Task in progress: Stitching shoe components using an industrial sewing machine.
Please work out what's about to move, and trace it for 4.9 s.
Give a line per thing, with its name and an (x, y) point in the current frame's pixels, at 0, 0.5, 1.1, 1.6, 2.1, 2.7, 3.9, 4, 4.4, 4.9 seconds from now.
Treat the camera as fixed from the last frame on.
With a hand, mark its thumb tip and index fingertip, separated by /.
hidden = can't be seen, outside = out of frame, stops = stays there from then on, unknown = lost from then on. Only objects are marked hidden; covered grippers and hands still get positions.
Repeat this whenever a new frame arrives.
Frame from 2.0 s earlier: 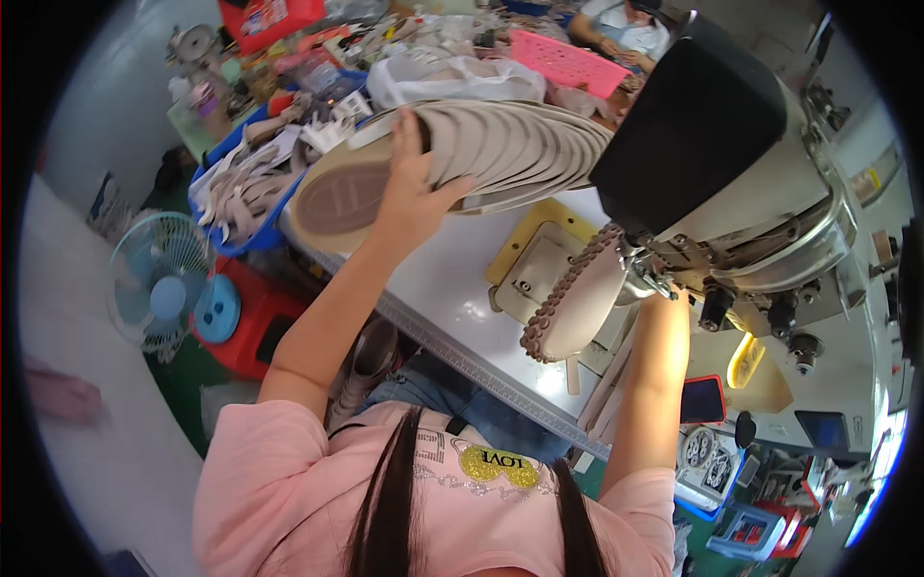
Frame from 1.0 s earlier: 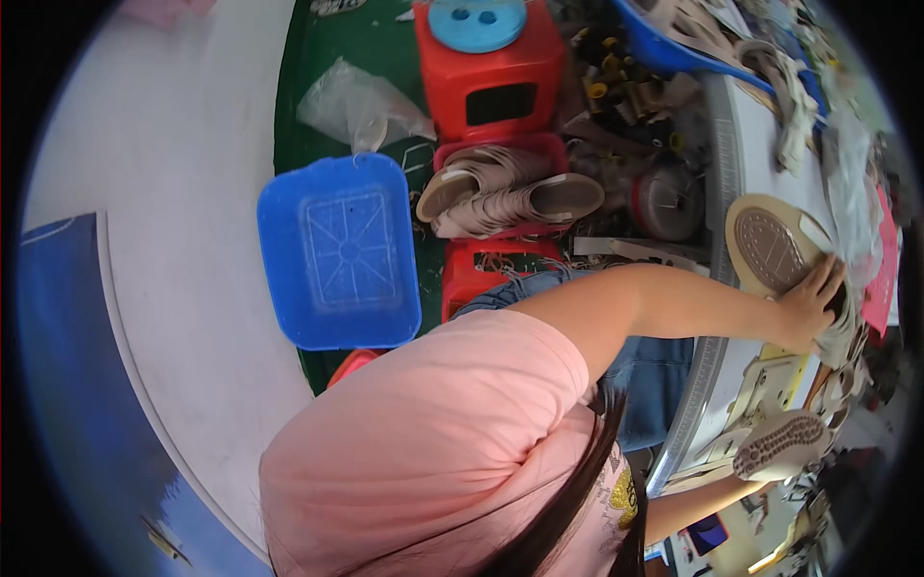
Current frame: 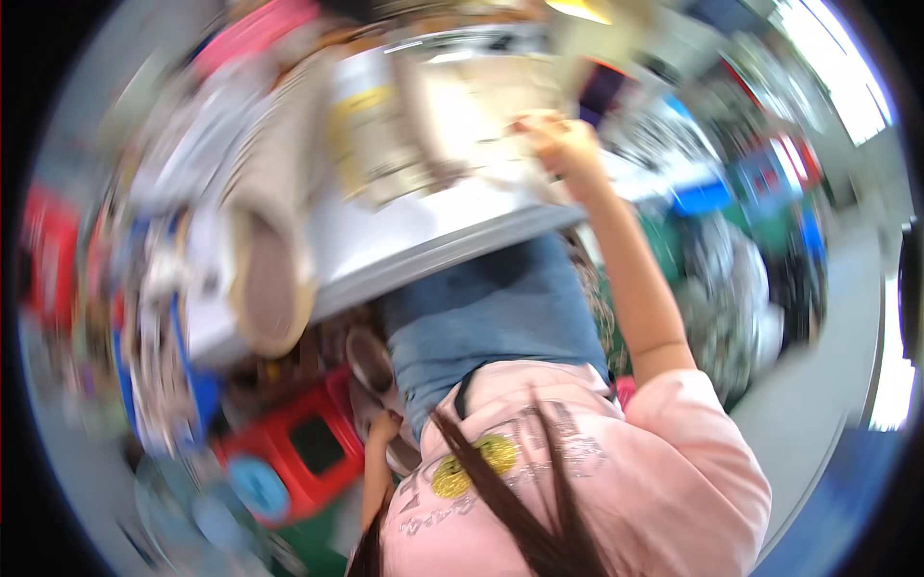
stack of nested beige shoes: (274, 209) (274, 209) (274, 209) (274, 209) (274, 209) (274, 209) (274, 209) (274, 209) (274, 209) (299, 205)
pink perforated plastic basket: (625, 389) (632, 429) (621, 432) (631, 433) (674, 307) (455, 470) (379, 397) (380, 405) (352, 397) (352, 397)
small thread snips: hidden hidden hidden hidden (704, 390) (554, 480) (470, 228) (442, 218) (366, 64) hidden
left hand: (402, 413)/(400, 414) (351, 360)/(351, 349) (375, 308)/(369, 303) (427, 292)/(422, 280) (625, 242)/(582, 261) (327, 478)/(343, 456) (408, 458)/(412, 453) (389, 456)/(405, 470) (297, 368)/(259, 367) (261, 182)/(260, 172)
right hand: (534, 126)/(522, 127) (605, 395)/(602, 400) (589, 418)/(591, 421) (608, 425)/(609, 428) (701, 387)/(706, 383) (561, 506)/(550, 476) (469, 245)/(459, 238) (441, 241)/(437, 228) (344, 77)/(360, 72) (335, 48)/(326, 70)

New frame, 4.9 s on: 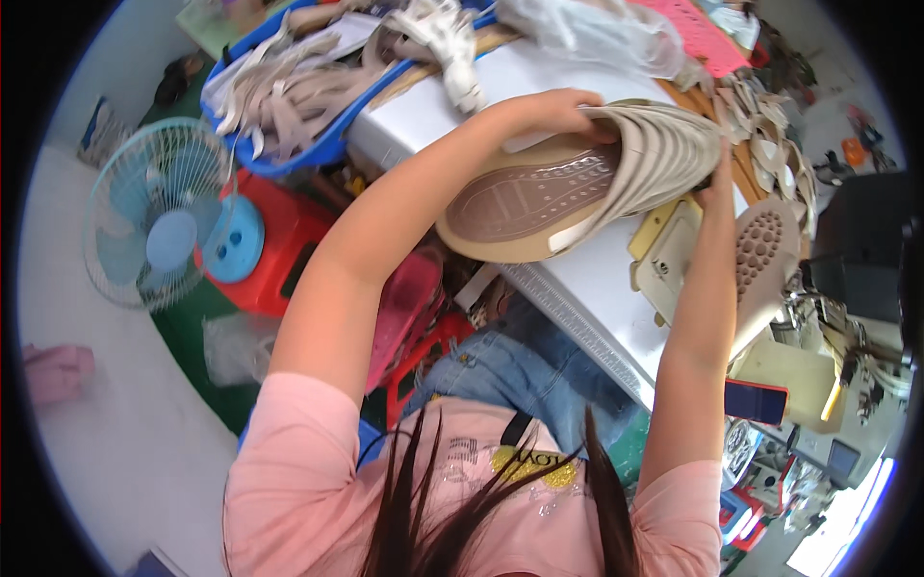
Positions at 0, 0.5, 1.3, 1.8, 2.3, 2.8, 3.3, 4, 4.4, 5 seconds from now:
stack of nested beige shoes: (592, 176) (414, 301) (382, 322) (383, 312) (549, 368) stops
beige shoe with studded sole: (762, 267) (762, 267) (762, 267) (762, 267) (762, 267) (733, 315) (754, 326) (749, 307) (714, 285) (724, 292)
small thread snips: hidden hidden (467, 292) (679, 469) outside (723, 336) (718, 376) (722, 358) (711, 343) (731, 334)
left hand: (625, 143)/(621, 126) (315, 361)/(321, 338) (363, 340)/(358, 322) (375, 332)/(377, 309) (607, 350)/(622, 342) (681, 339)/(711, 352) (693, 355)/(718, 360) (694, 316)/(738, 316) (683, 342)/(684, 340) (680, 308)/(710, 301)
right hand: (735, 146)/(711, 141) (492, 241)/(511, 223) (448, 296)/(448, 301) (598, 450)/(582, 473) outside (717, 318)/(725, 302) (707, 353)/(709, 341) (711, 340)/(711, 333) (706, 336)/(707, 335) (727, 313)/(734, 304)

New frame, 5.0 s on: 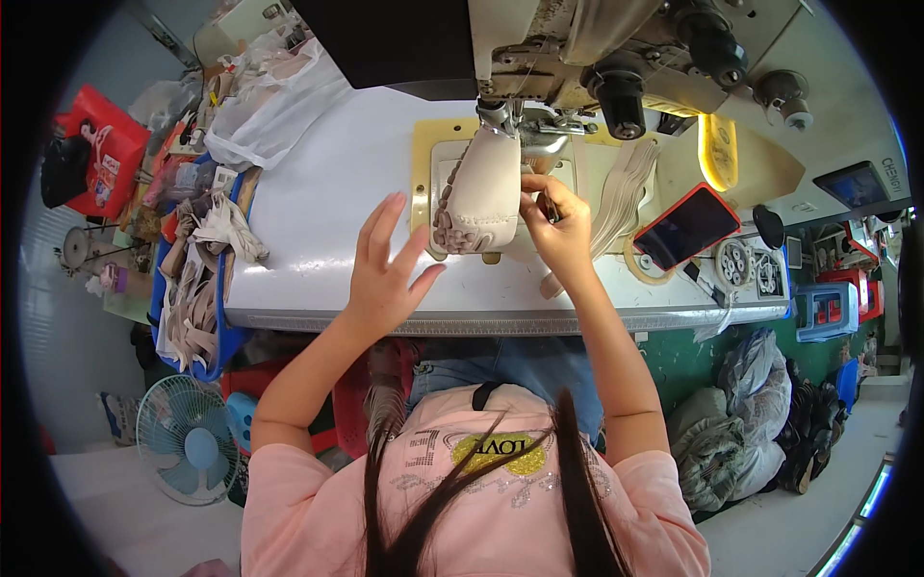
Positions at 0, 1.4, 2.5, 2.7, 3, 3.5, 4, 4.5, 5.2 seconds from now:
beige shoe with studded sole: (479, 195) (483, 173) (502, 174) (498, 177) (494, 171) (512, 175) (495, 172) (493, 188) (493, 196)
small thread snips: (549, 208) (548, 200) (547, 211) (550, 208) (553, 199) (539, 190) (555, 209) (558, 206) (566, 227)
left hand: (439, 259)/(435, 235) (486, 217)/(495, 181) (491, 185)/(479, 154) (495, 179)/(480, 149) (496, 160)/(476, 140) (471, 134)/(469, 132) (490, 146)/(471, 132) (489, 123)/(480, 119) (481, 144)/(453, 91)
right hand: (520, 198)/(518, 183) (517, 201)/(509, 199) (519, 206)/(507, 193) (518, 211)/(505, 196) (517, 206)/(502, 192) (502, 194)/(489, 184) (511, 209)/(499, 203) (515, 209)/(503, 205) (525, 227)/(514, 226)

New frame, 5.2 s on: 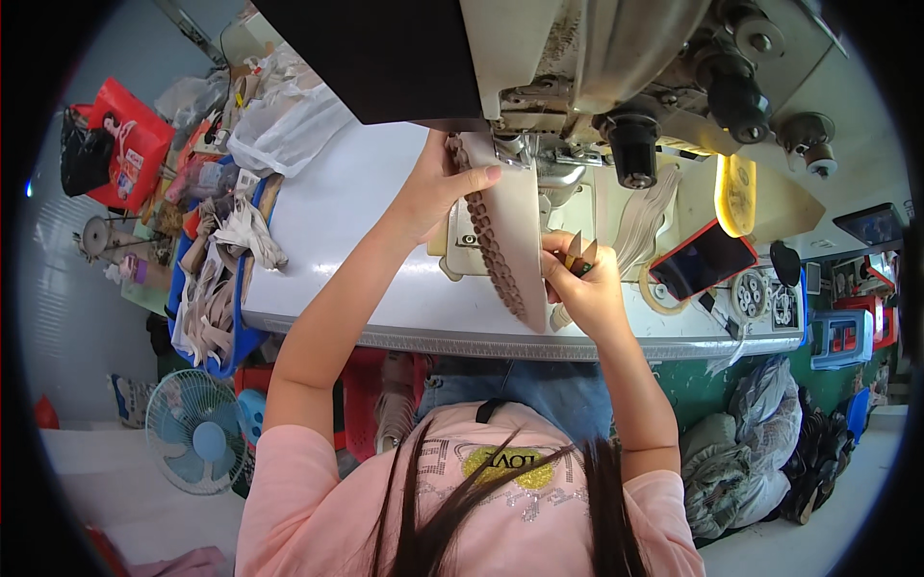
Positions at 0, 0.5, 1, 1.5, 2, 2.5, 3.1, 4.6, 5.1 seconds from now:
beige shoe with studded sole: (502, 228) (486, 222) (478, 198) (491, 209) (460, 74) (497, 111) stops
small thread snips: (579, 257) (574, 234) (588, 218) (652, 210) (603, 207) (608, 219) (606, 223) (601, 279) (388, 265)
translucent white plastic bag: (289, 127) (289, 127) (289, 127) (289, 127) (289, 127) (285, 115) (300, 109) (307, 143) (282, 171)
stack of beige shoes with studded soles: hidden hidden hidden hidden (296, 94) (296, 94) (296, 94) (367, 159) (324, 212)
left hand: (496, 170)/(471, 112) (487, 130)/(481, 107) (476, 93)/(471, 78) (500, 232)/(473, 181) (487, 89)/(496, 91) (295, 97)/(293, 103) (340, 85)/(331, 76) (369, 71)/(366, 65) (340, 120)/(341, 119)
right hand: (537, 254)/(527, 253) (536, 229)/(525, 235) (546, 212)/(532, 212) (618, 204)/(609, 198) (561, 206)/(589, 175) (572, 215)/(590, 193) (576, 211)/(589, 207) (582, 267)/(591, 248) (394, 256)/(376, 241)

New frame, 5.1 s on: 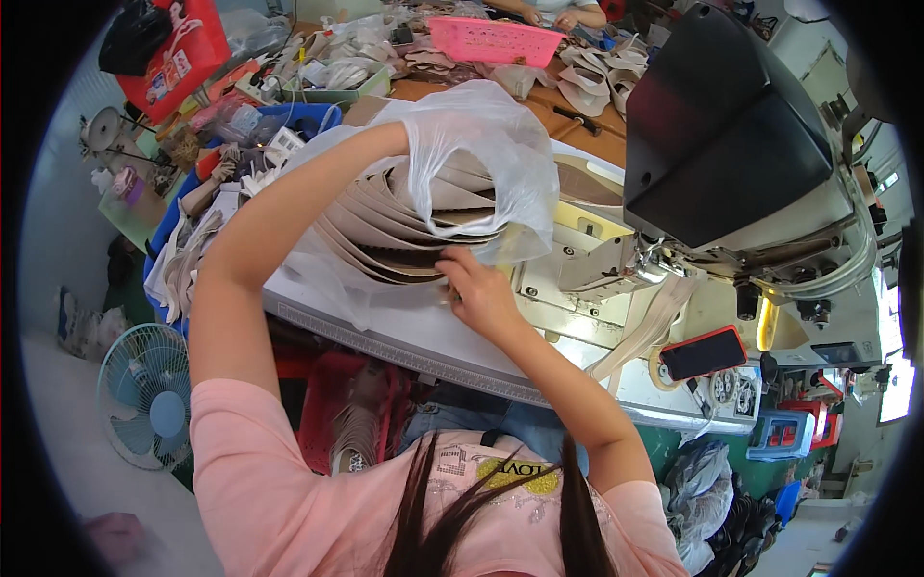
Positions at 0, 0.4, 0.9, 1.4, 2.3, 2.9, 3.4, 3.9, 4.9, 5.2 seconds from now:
small thread snips: (452, 293) hidden hidden hidden (508, 168) (503, 184) (499, 175) hidden hidden hidden
translucent white plastic bag: (448, 173) (393, 166) (365, 180) (370, 183) (406, 210) (420, 217) (419, 216) (426, 246) (412, 200) (454, 158)
stack of beige shoes with studded soles: (409, 219) (403, 217) (402, 217) (399, 223) (438, 279) (434, 309) (440, 302) (462, 347) (388, 234) (388, 246)
left hand: (450, 133)/(445, 131) (299, 275)/(292, 259) (363, 297)/(366, 279) (312, 265)/(290, 264) (371, 329)/(326, 293) (413, 396)/(407, 393) (319, 364)/(349, 363) (431, 396)/(471, 402) (374, 284)/(349, 244) (374, 271)/(358, 251)
right hand: (458, 286)/(450, 267) (488, 136)/(488, 134) (449, 144)/(464, 157) (459, 146)/(477, 162) (478, 172)/(490, 185) (479, 188)/(491, 206) (471, 188)/(484, 200) (453, 199)/(469, 175) (460, 160)/(453, 148) (472, 144)/(463, 134)

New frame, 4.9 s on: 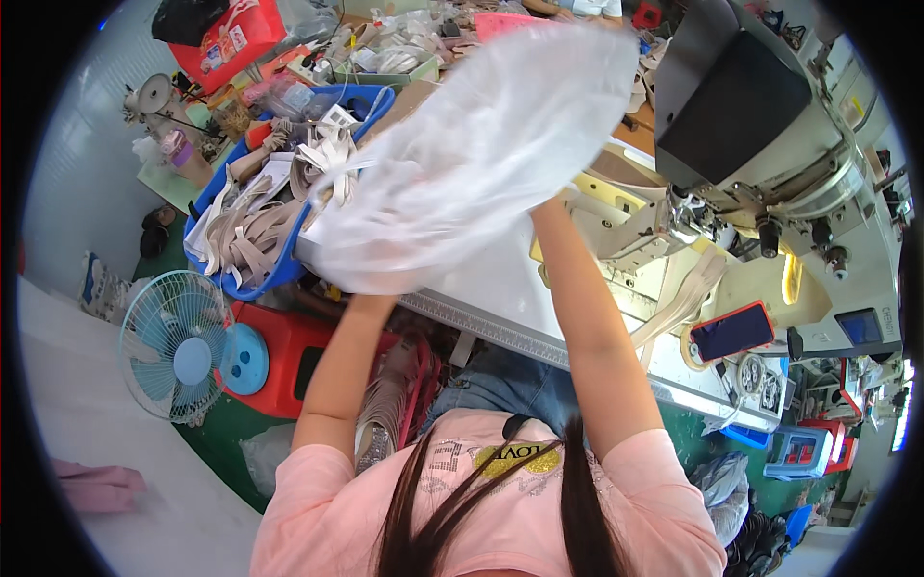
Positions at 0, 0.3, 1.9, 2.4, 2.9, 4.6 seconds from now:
translucent white plastic bag: (476, 151) (509, 136) hidden hidden (457, 37) hidden
stack of beige shoes with studded soles: (440, 202) (439, 216) (453, 172) (456, 170) (455, 171) (463, 167)
right hand: (513, 139)/(506, 130) (523, 127)/(515, 118) (512, 159)/(519, 168) (508, 161)/(513, 170) (512, 165)/(519, 175) (515, 158)/(518, 169)

